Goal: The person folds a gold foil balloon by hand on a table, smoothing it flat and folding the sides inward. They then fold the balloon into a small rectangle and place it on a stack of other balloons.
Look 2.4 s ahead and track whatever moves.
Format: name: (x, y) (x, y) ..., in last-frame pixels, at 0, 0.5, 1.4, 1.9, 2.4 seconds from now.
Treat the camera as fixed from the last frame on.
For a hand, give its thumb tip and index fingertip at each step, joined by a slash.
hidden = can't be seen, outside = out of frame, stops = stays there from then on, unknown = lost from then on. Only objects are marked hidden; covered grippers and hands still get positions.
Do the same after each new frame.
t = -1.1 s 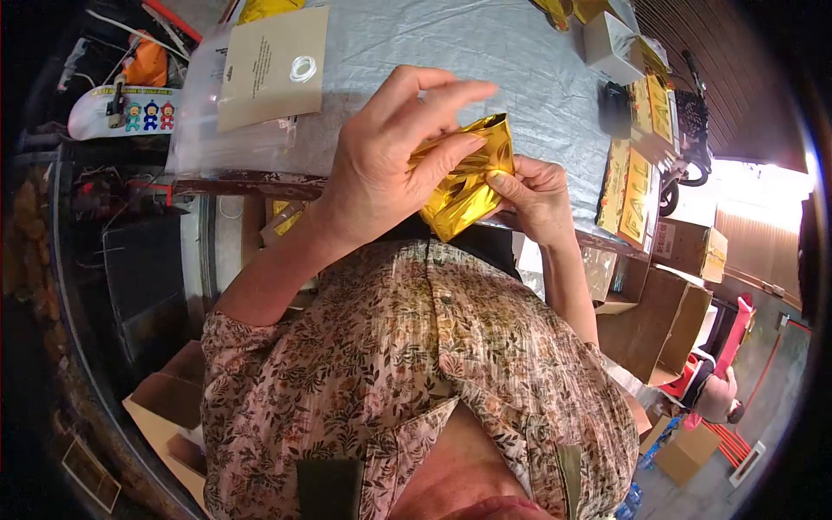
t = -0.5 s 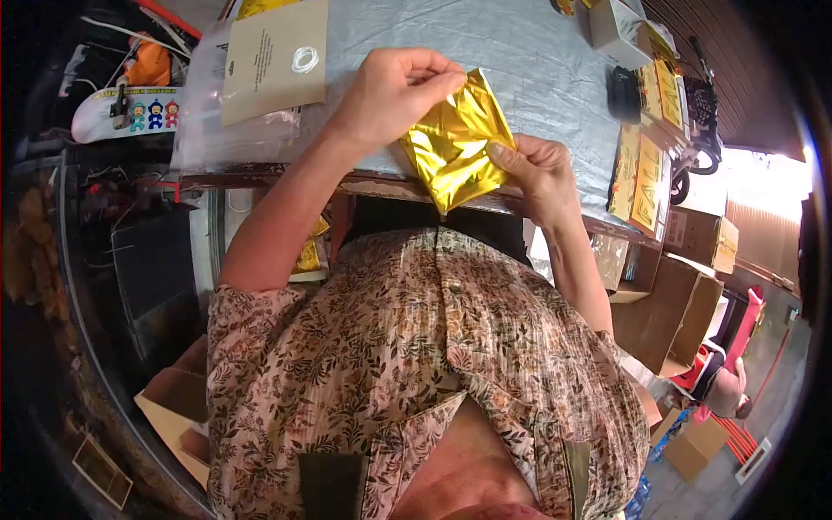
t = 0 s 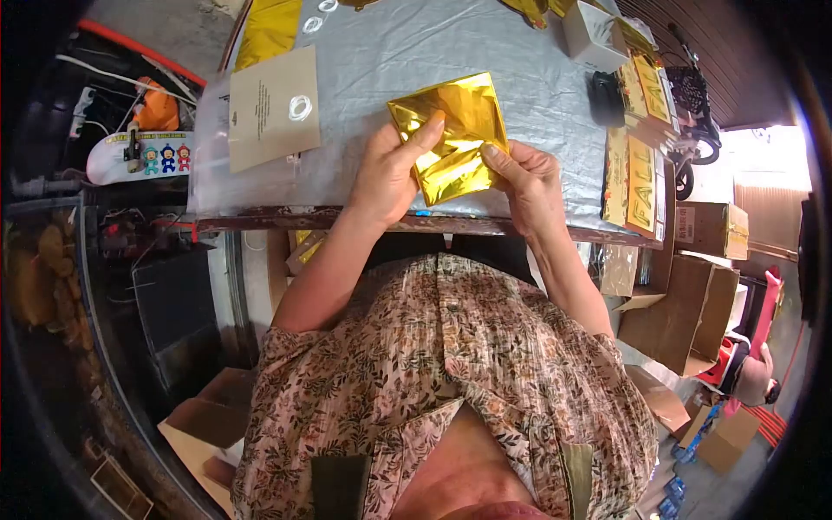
folded gold foil balloon: (452, 136) (453, 150) (565, 127) (557, 127) (530, 131)
beige printed card with white ribbon coil: (274, 108) (274, 108) (274, 108) (282, 106) (348, 100)
left hand: (436, 124)/(452, 109) (435, 130)/(453, 119) (303, 134)/(288, 118) (270, 129)/(227, 129) (344, 122)/(302, 96)
right hand: (485, 149)/(473, 149) (493, 138)/(484, 145) (588, 143)/(580, 140) (584, 143)/(578, 139) (560, 147)/(554, 147)

